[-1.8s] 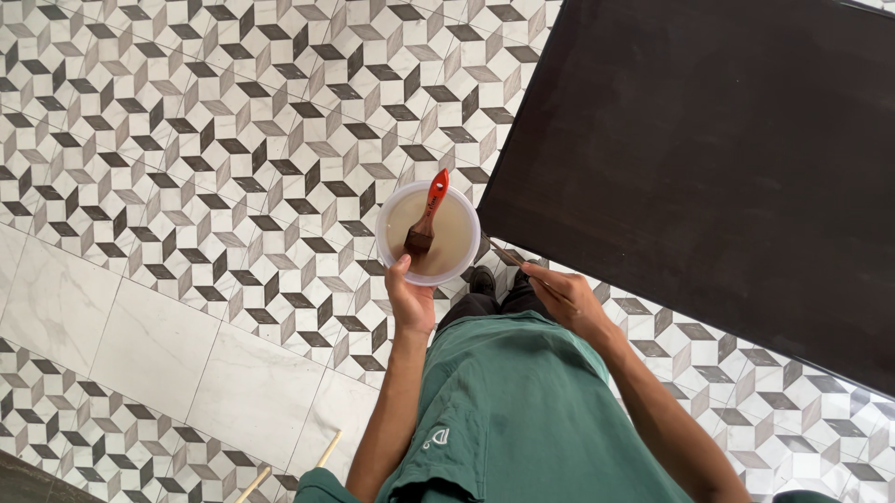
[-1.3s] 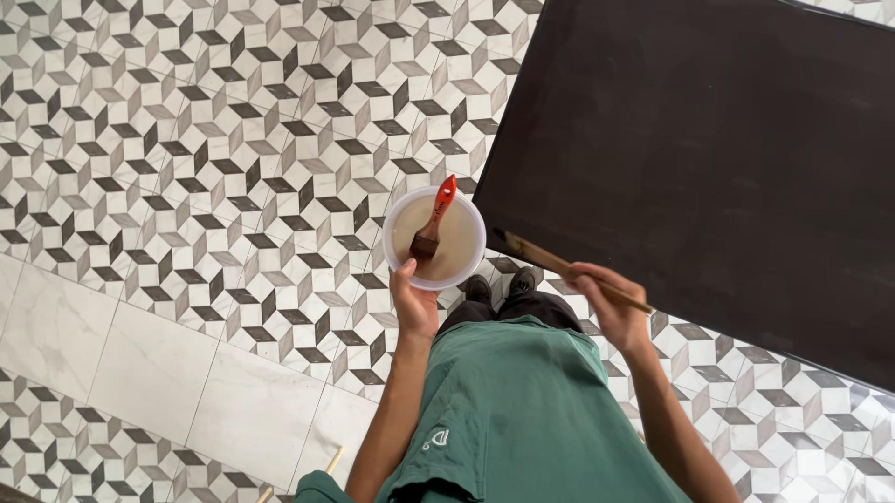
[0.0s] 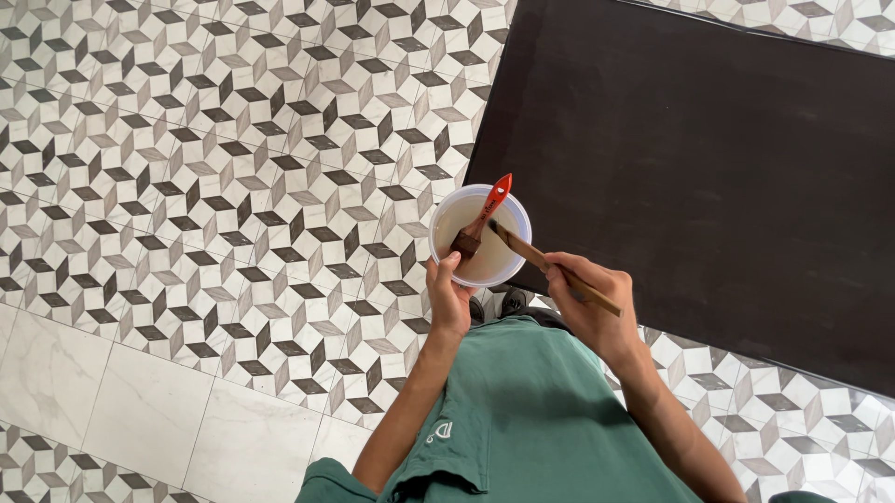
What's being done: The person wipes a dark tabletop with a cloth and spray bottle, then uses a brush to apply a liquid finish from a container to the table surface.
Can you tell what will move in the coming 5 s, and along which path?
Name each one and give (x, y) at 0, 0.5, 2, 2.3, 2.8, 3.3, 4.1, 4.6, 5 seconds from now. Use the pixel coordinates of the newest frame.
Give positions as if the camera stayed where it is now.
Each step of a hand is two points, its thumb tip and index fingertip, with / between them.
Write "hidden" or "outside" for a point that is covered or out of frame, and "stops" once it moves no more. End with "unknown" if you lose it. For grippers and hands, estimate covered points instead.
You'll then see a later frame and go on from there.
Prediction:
white plastic container: (480, 235) (468, 213) (458, 200) (455, 201) (450, 203) (442, 204) (448, 216) stops
red-handled paintbrush: (482, 218) (470, 196) (460, 185) (456, 185) (453, 186) (442, 186) (450, 198) stops
long wooden-handled brush: (555, 268) (569, 280) (593, 268) (589, 267) (593, 270) (601, 266) (562, 273) (546, 273) (555, 271)
left hand: (452, 256)/(452, 240) (441, 235)/(439, 223) (432, 221)/(432, 215) (429, 221)/(430, 214) (424, 221)/(426, 220) (416, 225)/(416, 217) (423, 236)/(422, 226) stops
right hand: (552, 271)/(548, 255) (573, 291)/(564, 266) (609, 271)/(597, 259) (610, 267)/(593, 257) (616, 271)/(598, 262) (627, 272)/(611, 261) (568, 282)/(565, 268) (549, 284)/(546, 268) (559, 284)/(558, 268)

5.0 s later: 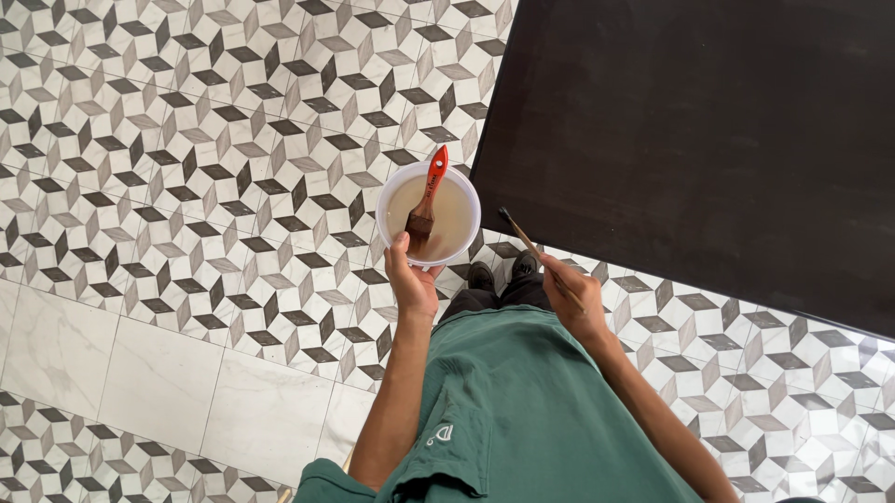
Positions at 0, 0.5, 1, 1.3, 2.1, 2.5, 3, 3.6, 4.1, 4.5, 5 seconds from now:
white plastic container: (428, 214) (435, 213) (440, 215) (441, 216) (446, 217) (444, 218) (441, 217) (438, 217) (435, 217) (432, 218) (425, 220)
red-handled paintbrush: (429, 193) (436, 193) (440, 195) (442, 197) (447, 199) (444, 198) (441, 198) (438, 197) (436, 197) (431, 198) (425, 200)
long wooden-handled brush: (540, 257) (548, 262) (539, 262) (557, 253) (542, 245) (557, 252) (550, 252) (546, 248) (538, 245) (535, 229) (539, 232)
left hand: (401, 238)/(402, 222) (407, 236)/(411, 224) (411, 238)/(413, 223) (412, 238)/(416, 226) (416, 239)/(422, 228) (415, 239)/(419, 227) (411, 240)/(416, 230) (410, 240)/(414, 229) (407, 239)/(412, 227) (405, 241)/(405, 223) (399, 243)/(403, 225)
right hand: (545, 270)/(543, 254) (554, 277)/(552, 263) (543, 276)/(539, 260) (558, 264)/(558, 249) (545, 260)/(545, 245) (560, 262)/(559, 247) (551, 265)/(549, 249) (549, 262)/(548, 245) (540, 259)/(538, 240) (539, 246)/(537, 228) (542, 247)/(539, 231)

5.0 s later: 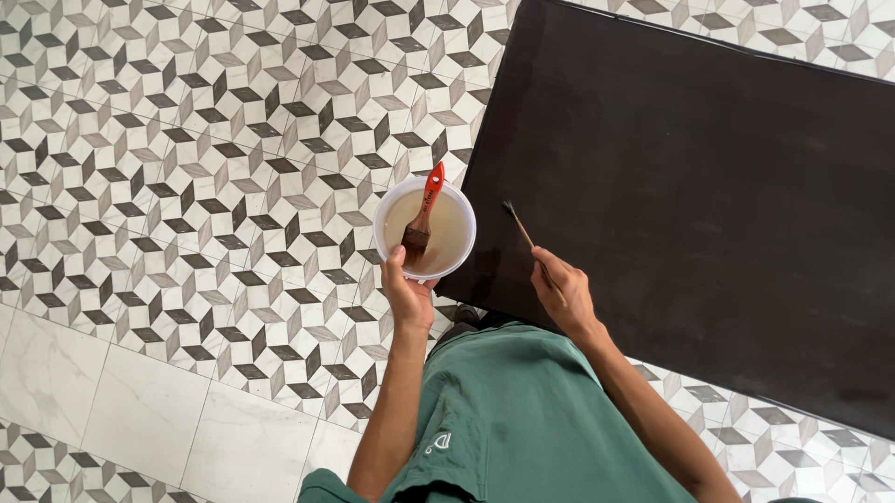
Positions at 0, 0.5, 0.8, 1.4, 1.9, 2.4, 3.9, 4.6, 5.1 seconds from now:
long wooden-handled brush: (534, 249) (533, 248) (525, 235) (530, 235) (536, 235) (537, 236) (538, 211) (536, 206) (544, 207)
right hand: (537, 264)/(535, 248) (536, 262)/(532, 245) (528, 250)/(524, 233) (531, 248)/(528, 231) (540, 251)/(536, 234) (539, 249)/(535, 233) (540, 224)/(538, 207) (538, 220)/(535, 204) (544, 218)/(543, 202)

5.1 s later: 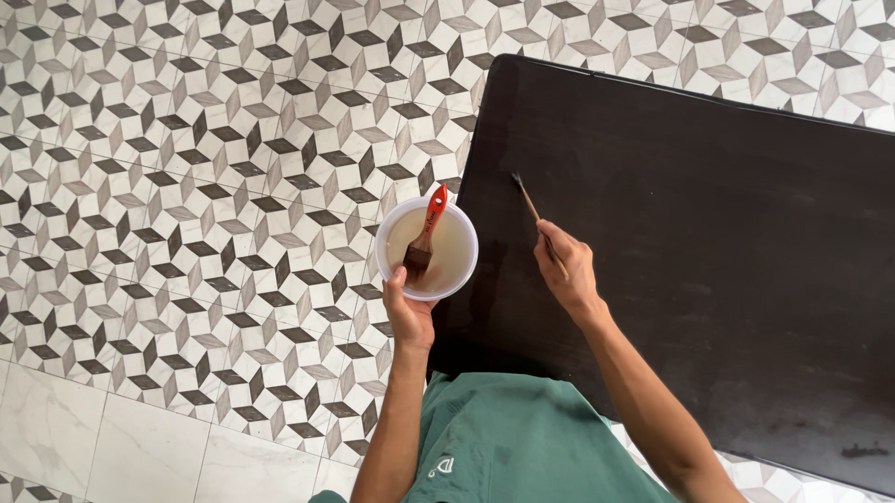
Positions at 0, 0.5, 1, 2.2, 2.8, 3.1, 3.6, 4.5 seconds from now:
long wooden-handled brush: (540, 224) (539, 222) (535, 219) (534, 205) (538, 203) (552, 187) (555, 189) (538, 166)
right hand: (541, 234)/(539, 219) (541, 234)/(538, 220) (537, 233)/(534, 217) (535, 218)/(532, 201) (539, 216)/(536, 199) (552, 199)/(550, 184) (554, 197)/(553, 184) (537, 181)/(535, 163)

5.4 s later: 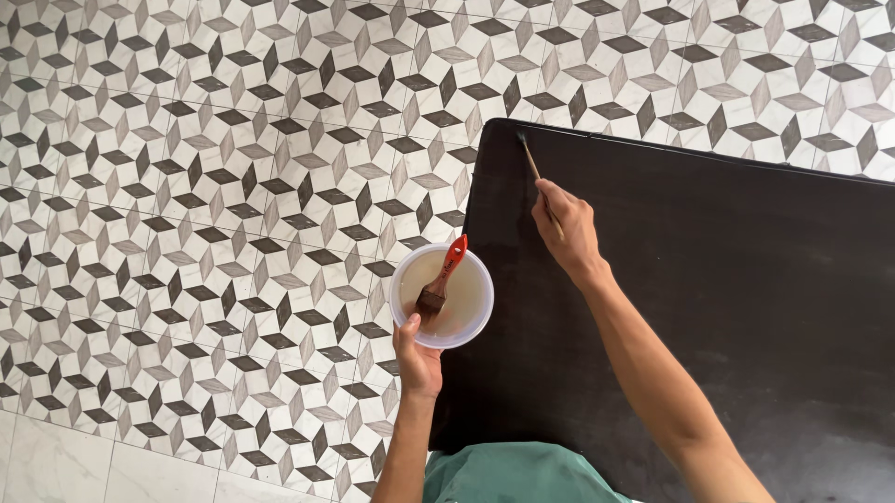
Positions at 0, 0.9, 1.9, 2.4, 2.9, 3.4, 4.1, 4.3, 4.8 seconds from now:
white plastic container: (442, 295) (440, 293) (467, 289) (471, 288) (465, 255) (458, 250) (452, 249) stops
red-handled paintbrush: (442, 277) (439, 277) (469, 271) (474, 270) (467, 238) (460, 234) stops
long wooden-handled brush: (540, 182) (573, 233) (556, 339) (550, 335) (570, 341) (568, 359) (590, 346) (598, 326) (599, 330)
left hand: (412, 319)/(418, 292) (410, 317)/(418, 292) (437, 312)/(438, 289) (442, 312)/(444, 291) (435, 280)/(437, 263) (425, 272)/(431, 260) stops
right hand: (539, 195)/(538, 180) (585, 239)/(577, 225) (552, 337)/(546, 320) (546, 339)/(540, 323) (568, 347)/(561, 326) (567, 363)/(561, 347) (592, 349)/(583, 330) (615, 330)/(602, 310) (617, 334)/(602, 321)

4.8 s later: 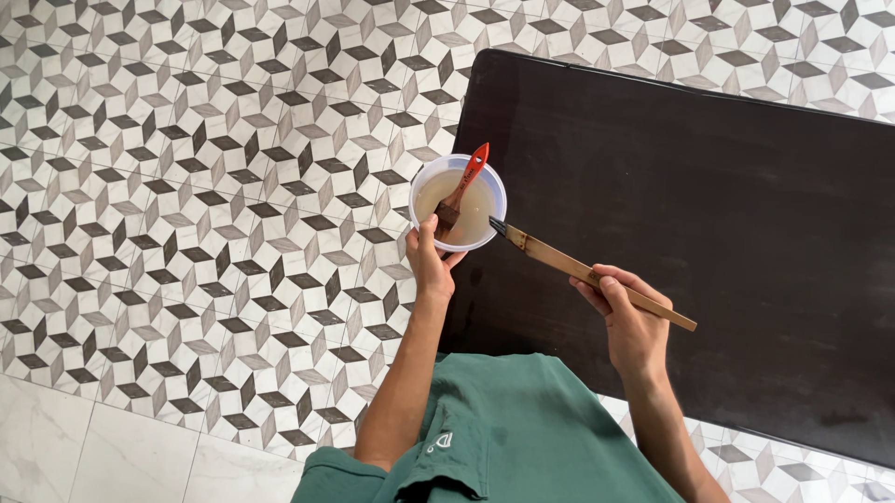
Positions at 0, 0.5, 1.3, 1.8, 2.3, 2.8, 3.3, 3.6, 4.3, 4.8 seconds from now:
white plastic container: (457, 203) (460, 206) (453, 202) (450, 208) (454, 247) (453, 272) stops
red-handled paintbrush: (461, 189) (463, 192) (456, 188) (453, 194) (460, 232) (459, 256) stops
long wooden-handled brush: (592, 274) (541, 265) (555, 304) (581, 267) (607, 186) (585, 174) (566, 180) (558, 190) (565, 195) (558, 193)
left hand: (430, 219)/(429, 219) (431, 219)/(427, 221) (424, 215)/(422, 218) (420, 223)/(420, 221) (427, 261)/(425, 248) (424, 287)/(425, 269) stops
right hand: (608, 277)/(594, 266) (565, 309)/(550, 282) (573, 335)/(543, 308) (606, 282)/(592, 264) (619, 197)/(615, 179) (583, 180)/(581, 166) (564, 194)/(564, 177) (559, 207)/(558, 190) (565, 209)/(564, 194) (559, 206)/(557, 189)

